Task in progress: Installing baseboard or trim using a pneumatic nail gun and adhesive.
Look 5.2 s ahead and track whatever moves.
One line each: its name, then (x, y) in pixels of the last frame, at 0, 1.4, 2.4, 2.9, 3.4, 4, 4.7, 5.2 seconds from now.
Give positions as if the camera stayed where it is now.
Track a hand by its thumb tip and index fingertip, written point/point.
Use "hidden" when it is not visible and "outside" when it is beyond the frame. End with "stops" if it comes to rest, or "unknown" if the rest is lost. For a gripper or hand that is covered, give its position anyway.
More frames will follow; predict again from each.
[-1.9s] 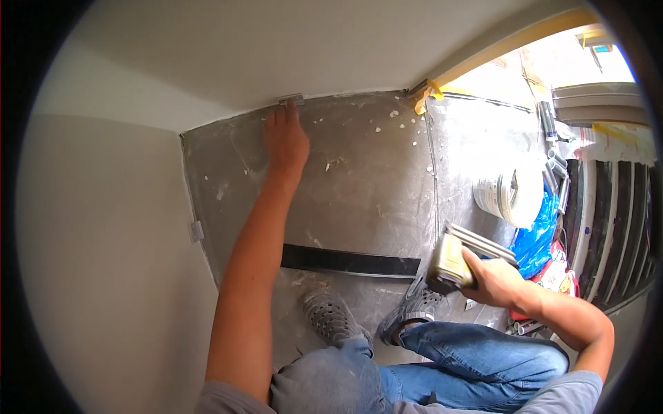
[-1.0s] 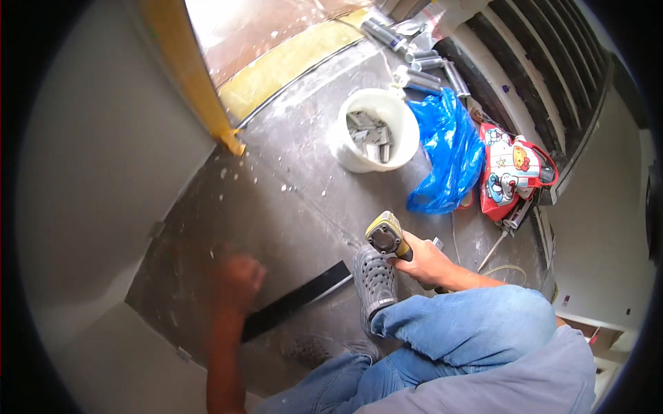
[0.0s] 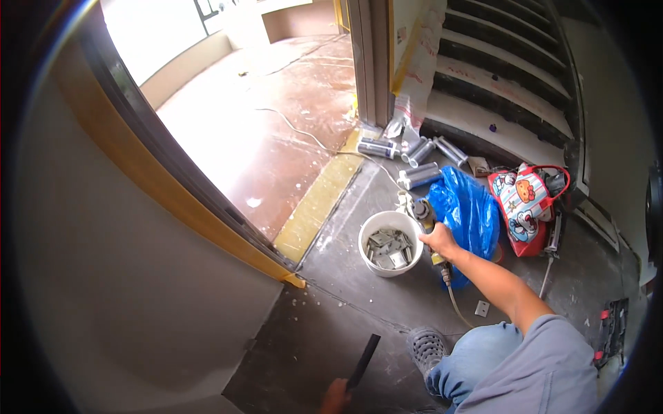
yellow pneumatic nail gun: (428, 226) hidden (638, 186) (503, 102) (357, 78) (265, 47) (198, 59) (185, 43)
black baseboard strip: (354, 379) outside (245, 145) (195, 80) (182, 67) (226, 41) (283, 20) (278, 28)
white paint bucket of clips: (391, 243) (576, 337) (598, 167) (459, 58) (361, 62) (276, 46) (224, 59) (204, 47)
beige air hose: (458, 310) (517, 331) hidden hidden hidden (317, 31) (263, 43) (252, 24)
left hand: (346, 390)/(348, 383) outside (240, 166)/(234, 175) (205, 74)/(204, 76) (187, 67)/(188, 69) (228, 40)/(230, 43) (278, 19)/(281, 21) (273, 24)/(275, 28)
right hand: (417, 236)/(429, 238) (583, 351)/(577, 357) (634, 207)/(627, 217) (503, 74)/(505, 94) (372, 66)/(369, 78) (260, 45)/(260, 54) (206, 54)/(204, 59) (194, 38)/(192, 45)

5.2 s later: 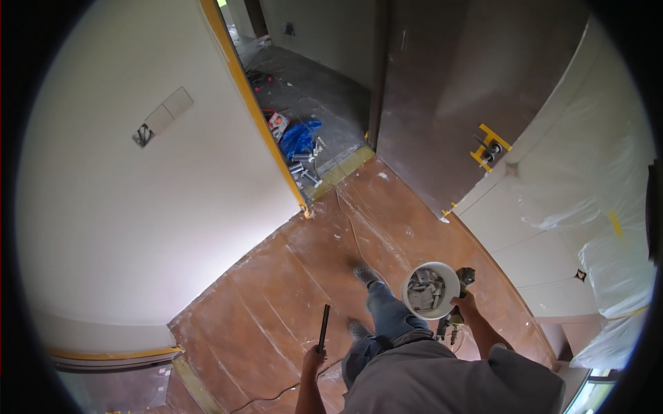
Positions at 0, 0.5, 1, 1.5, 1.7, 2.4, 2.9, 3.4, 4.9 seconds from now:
yellow pneumatic nail gun: (462, 290) (483, 317) (449, 286) (412, 285) (430, 288) (409, 310) (396, 323) (326, 269) (306, 253)
black baseboard strip: (321, 343) (374, 329) (378, 312) (333, 330) (305, 336) (260, 358) (221, 333) (238, 290) (239, 285)
white paint bucket of clips: (431, 290) (454, 324) (443, 300) (395, 321) (358, 328) (283, 346) (239, 308) (250, 275) (257, 281)
beige air hose: (354, 238) (369, 248) (386, 232) (383, 227) (378, 243) (394, 240) (357, 256) (350, 235) (362, 247)
left hand: (325, 351)/(324, 348) (379, 338)/(373, 337) (387, 307)/(388, 311) (343, 334)/(336, 332) (315, 337)/(310, 335) (268, 356)/(267, 355) (229, 333)/(227, 331) (240, 295)/(240, 291) (241, 293)/(240, 292)
right hand: (451, 302)/(451, 293) (473, 330)/(476, 318) (444, 301)/(441, 287) (411, 302)/(412, 290) (437, 305)/(433, 285) outside (389, 332)/(392, 325) (327, 277)/(324, 260) (284, 249)/(280, 237)

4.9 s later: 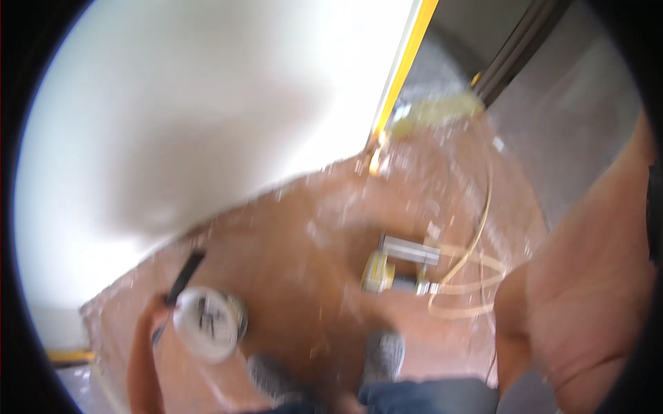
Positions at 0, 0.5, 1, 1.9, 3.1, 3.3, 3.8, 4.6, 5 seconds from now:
black baseboard strip: (176, 290) (177, 290) (173, 299) (233, 283) (249, 259) (261, 260) (260, 263) (268, 264) (261, 241)
white paint bucket of clips: (210, 324) (209, 325) (210, 329) (253, 315) stops
small metal mounting clip: hidden hidden hidden hidden (355, 216) (362, 214) (329, 237) (333, 244) (338, 222)
left hand: (178, 311)/(176, 306) (178, 310)/(175, 302) (179, 314)/(175, 309) (239, 309)/(232, 302) (238, 273)/(234, 271) (252, 274)/(246, 271) (243, 277)/(243, 268) (256, 279)/(249, 269) (253, 253)/(248, 245)

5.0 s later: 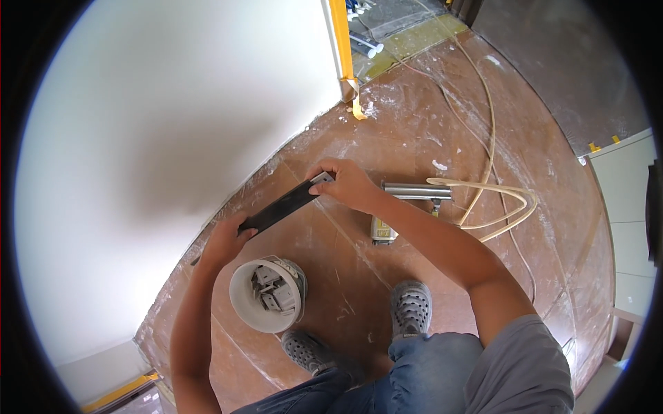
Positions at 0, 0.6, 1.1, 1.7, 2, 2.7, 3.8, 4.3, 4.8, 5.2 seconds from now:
black baseboard strip: (259, 218) (248, 195) (250, 193) (246, 196) (243, 197) (239, 196) (257, 171) (264, 163) (241, 177) (259, 170)
small metal mounting clip: (322, 179) (291, 161) (287, 159) (275, 162) (270, 164) (262, 163) (292, 139) (297, 132) hidden hidden
left hand: (254, 232)/(248, 225) (240, 205)/(234, 203) (243, 202)/(238, 199) (240, 206)/(234, 206) (237, 207)/(232, 207) (236, 207)/(231, 204) (251, 179)/(246, 176) (263, 176)/(257, 174) (255, 168)/(258, 171) unknown
right hand: (311, 192)/(308, 182) (310, 153)/(304, 142) (311, 142)/(310, 129) (313, 134)/(316, 121) (310, 137)/(312, 123) (302, 138)/(303, 127) (312, 144)/(313, 139) (305, 156)/(300, 137) (294, 155)/(286, 137) (308, 148)/(303, 137)

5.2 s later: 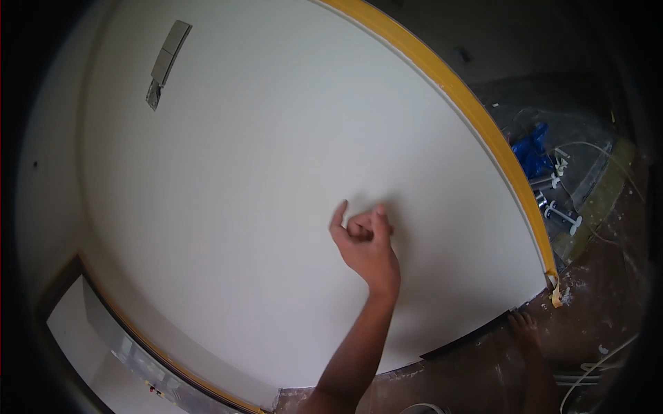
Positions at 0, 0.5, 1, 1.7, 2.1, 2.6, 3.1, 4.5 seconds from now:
yellow pneumatic nail gun: (573, 381) (573, 381) (573, 381) (573, 381) (573, 381) (573, 381) (573, 381) (550, 399)
black baseboard strip: (470, 337) (467, 332) (468, 336) (472, 334) (477, 332) (479, 330) (482, 327) (475, 331)
left hand: (379, 204)/(347, 204) (480, 316)/(471, 314) (467, 339)/(462, 336) (470, 333)/(464, 334) (471, 336)/(465, 336) (472, 332)/(466, 332) (495, 323)/(490, 330) (499, 313)/(499, 322)
right hand: (514, 327)/(512, 316) (511, 329)/(508, 311) (511, 333)/(509, 317) (518, 318)/(521, 307) (518, 314)/(519, 309) (525, 306)/(526, 306) (524, 306)/(527, 304) outside/(560, 393)

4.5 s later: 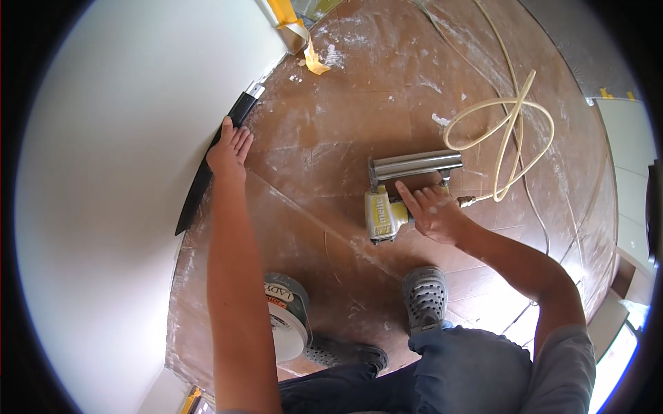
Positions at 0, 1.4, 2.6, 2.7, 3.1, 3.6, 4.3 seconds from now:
yellow pneumatic nail gun: (402, 200) (288, 116) (302, 110) (327, 82) (304, 115) (293, 115) (293, 116)
black baseboard strip: (210, 161) (208, 153) (202, 155) (204, 154) (204, 153) (204, 145) (204, 146)
beige air hose: (515, 116) (389, 80) (436, 121) (453, 126) (417, 171) stops
right hand: (421, 214)/(405, 183) (300, 145)/(291, 105) (328, 126)/(322, 98) (338, 114)/(337, 104) (301, 115)/(297, 117) (291, 117)/(285, 119) (290, 117)/(284, 117)

